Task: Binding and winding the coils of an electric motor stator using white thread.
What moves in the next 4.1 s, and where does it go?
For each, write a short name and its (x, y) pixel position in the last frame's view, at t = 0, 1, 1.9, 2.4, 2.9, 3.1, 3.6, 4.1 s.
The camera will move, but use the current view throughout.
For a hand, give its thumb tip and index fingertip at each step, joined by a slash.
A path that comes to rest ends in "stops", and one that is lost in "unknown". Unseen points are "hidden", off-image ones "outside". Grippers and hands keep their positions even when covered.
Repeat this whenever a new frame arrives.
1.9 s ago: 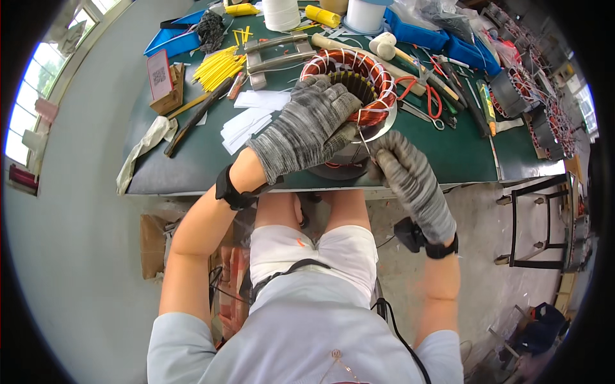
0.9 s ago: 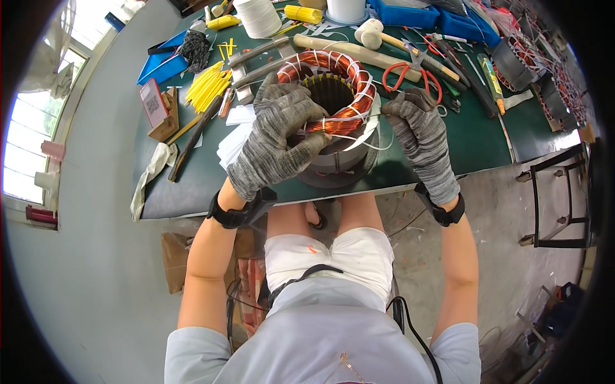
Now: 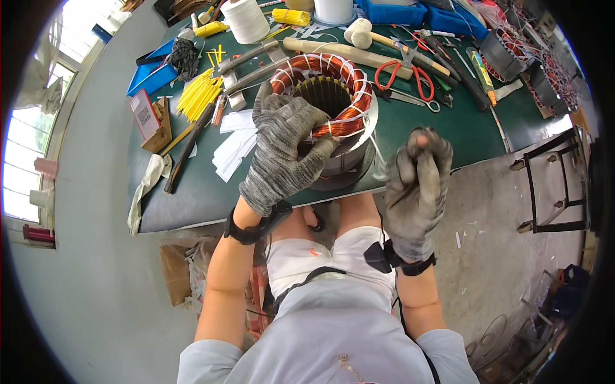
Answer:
white binding thread: (376, 150) (369, 134) (370, 135) (371, 136) (357, 151) stops
left hand: (329, 144)/(323, 125) (331, 143)/(326, 124) (330, 144)/(325, 123) (331, 144)/(325, 126) (297, 143)/(300, 121) (301, 146)/(304, 123) (309, 145)/(311, 121) (305, 133)/(298, 126)
right hand: (421, 160)/(420, 141) (382, 142)/(380, 136) (362, 116)/(365, 104) (389, 132)/(383, 128) (481, 182)/(485, 172) (477, 172)/(485, 166) (469, 147)/(486, 139) (357, 201)/(349, 188)

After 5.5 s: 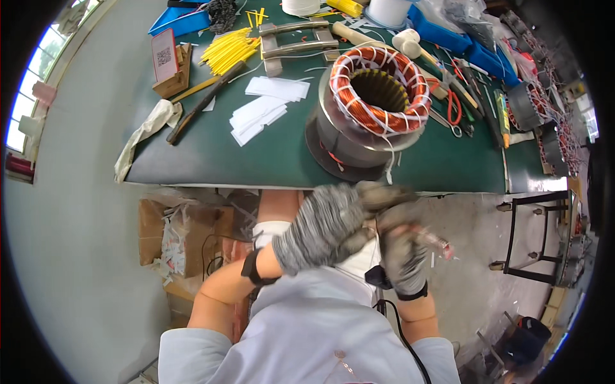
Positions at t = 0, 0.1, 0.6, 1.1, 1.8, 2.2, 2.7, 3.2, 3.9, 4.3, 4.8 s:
white binding thread: (391, 161) (391, 161) (396, 170) (397, 164) (414, 174) hidden hidden hidden hidden hidden hidden
small red lighter: (438, 246) (472, 213) (419, 166) (400, 156) (395, 154) (401, 156) (465, 134) (434, 134) stops
metal tool with ring end: (446, 123) (446, 123) (446, 123) (446, 123) (446, 123) (446, 123) (446, 123) (446, 123) (444, 121) (553, 266) (564, 252)
left hand: (359, 222)/(373, 205) (368, 194)/(386, 176) (402, 227)/(414, 215) (412, 226)/(420, 212) (420, 235)/(429, 223) (220, 204)/(219, 191) (145, 177)/(123, 149) unknown
right hand: (393, 225)/(390, 198) (435, 193)/(430, 180) (401, 161)/(425, 148) (393, 153)/(405, 143) (391, 153)/(402, 141) (384, 154)/(403, 140) (449, 133)/(461, 130) (484, 98)/(484, 84) (454, 140)/(455, 133) (551, 202)/(533, 179) unknown

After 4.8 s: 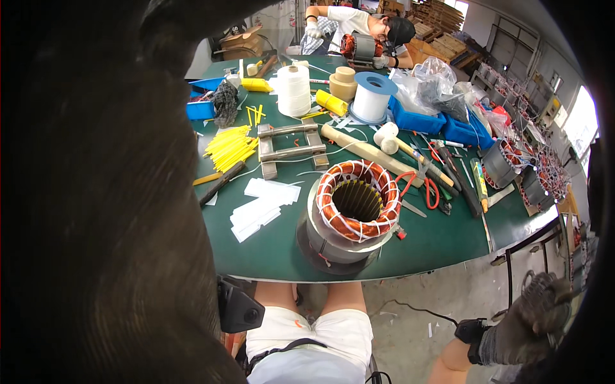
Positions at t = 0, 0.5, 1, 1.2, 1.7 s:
metal tool with ring end: (534, 288) (464, 222) hidden hidden hidden

